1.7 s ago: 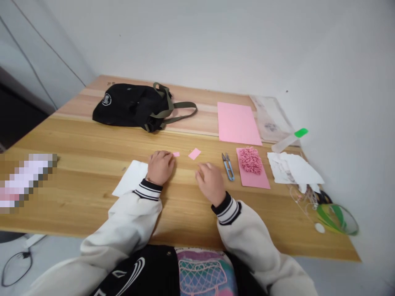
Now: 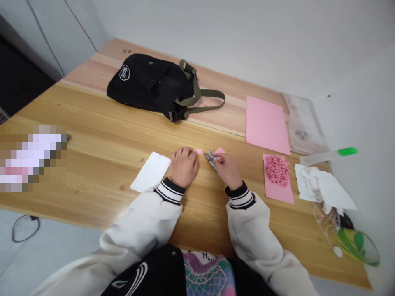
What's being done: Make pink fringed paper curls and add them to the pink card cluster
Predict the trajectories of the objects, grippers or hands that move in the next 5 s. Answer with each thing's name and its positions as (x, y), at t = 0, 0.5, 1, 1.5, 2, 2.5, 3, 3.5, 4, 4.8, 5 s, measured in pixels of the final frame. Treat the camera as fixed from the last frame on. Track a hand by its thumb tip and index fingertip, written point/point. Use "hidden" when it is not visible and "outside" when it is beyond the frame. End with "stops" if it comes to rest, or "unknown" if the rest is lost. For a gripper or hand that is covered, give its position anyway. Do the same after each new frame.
blue-handled thread snips: (212, 161) (211, 163) (211, 161) (213, 163) (235, 173) (240, 177) (234, 180) (240, 179) (237, 176) (224, 185) (224, 180)
small pink paper strip: (199, 151) (199, 151) (198, 152) (197, 150) (217, 161) (224, 170) (217, 179) (220, 175) (218, 171) (213, 166) (207, 161)
left hand: (197, 161)/(198, 155) (200, 161)/(202, 158) (199, 161)/(201, 158) (197, 161)/(200, 151) (211, 169)/(214, 164) (219, 178)/(218, 179) (217, 182)/(215, 185) (222, 184)/(220, 185) (218, 176)/(216, 181) (213, 170)/(212, 176) (208, 166)/(208, 171)
right hand: (213, 160)/(210, 158) (211, 159)/(208, 158) (210, 158)/(205, 156) (210, 159)/(210, 158) (227, 166)/(222, 164) (226, 173)/(228, 174) (223, 176)/(223, 179) (226, 173)/(226, 176) (229, 168)/(226, 174) (225, 171)/(214, 174) (223, 173)/(216, 170)

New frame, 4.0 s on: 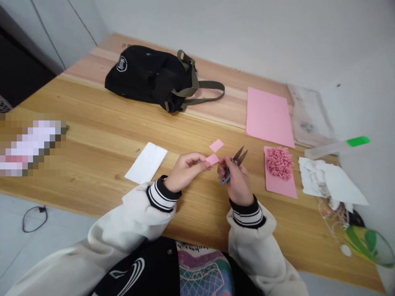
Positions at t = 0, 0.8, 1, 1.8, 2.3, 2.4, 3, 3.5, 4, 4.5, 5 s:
blue-handled thread snips: (233, 164) (219, 174) (219, 169) (216, 173) stops
small pink paper strip: (212, 160) (207, 154) (202, 150) (204, 159) stops
left hand: (212, 163)/(210, 169) (207, 157)/(206, 164) (202, 153)/(202, 160) (206, 160)/(204, 168) (207, 163)/(205, 171) (207, 163)/(205, 173) (207, 165)/(205, 172) (208, 165)/(205, 172) (207, 166)/(205, 172) (208, 166)/(206, 173) (206, 162)/(204, 169)
right hand: (225, 156)/(222, 164) (219, 159)/(210, 164) (218, 160)/(212, 159) (214, 168)/(206, 168) (216, 170)/(208, 173) (216, 170)/(208, 174) (216, 171)/(209, 176) (216, 171)/(210, 176) (216, 171)/(211, 176) (216, 170)/(211, 178) (217, 167)/(210, 175)

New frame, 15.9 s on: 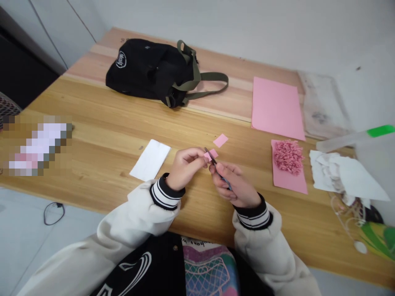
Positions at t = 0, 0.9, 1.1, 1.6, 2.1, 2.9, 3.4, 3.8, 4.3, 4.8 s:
blue-handled thread snips: (218, 170) (218, 169) (218, 170) (218, 168) (218, 170) (229, 168) (230, 169) (227, 169) (231, 164) (229, 164)
small pink paper strip: (211, 155) (213, 155) (213, 155) (213, 155) (207, 151) (215, 165) (219, 166) (218, 164) (214, 161) (211, 160)
left hand: (211, 158)/(208, 169) (214, 158)/(211, 167) (213, 159)/(211, 167) (211, 159)/(210, 165) (207, 155)/(208, 158) (215, 167)/(214, 170) (221, 167)/(215, 163) (221, 167)/(220, 162) (217, 162)/(213, 160) (214, 160)/(212, 160)
right hand: (217, 162)/(213, 173) (216, 167)/(212, 172) (215, 167)/(212, 173) (215, 165)/(214, 173) (216, 162)/(210, 169) (216, 161)/(224, 170) (219, 162)/(221, 170) (218, 165)/(219, 167) (222, 159)/(220, 162) (219, 159)/(219, 164)

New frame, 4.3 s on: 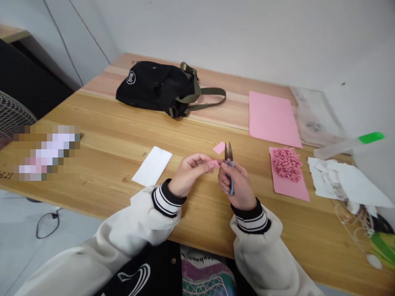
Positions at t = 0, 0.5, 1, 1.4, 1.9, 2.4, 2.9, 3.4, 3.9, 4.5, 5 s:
blue-handled thread snips: (230, 168) (228, 167) (217, 174) (217, 175) stops
small pink paper strip: (214, 164) (211, 163) (204, 156) (205, 159) stops
left hand: (216, 165)/(213, 163) (213, 163)/(211, 163) (207, 155)/(207, 160) (210, 159)/(210, 162) (211, 160)/(208, 166) (210, 161)/(208, 165) stops
right hand: (221, 163)/(220, 166) (218, 163)/(218, 168) (212, 166)/(210, 174) (213, 167)/(210, 175) (215, 165)/(209, 176) (214, 165)/(213, 177) stops

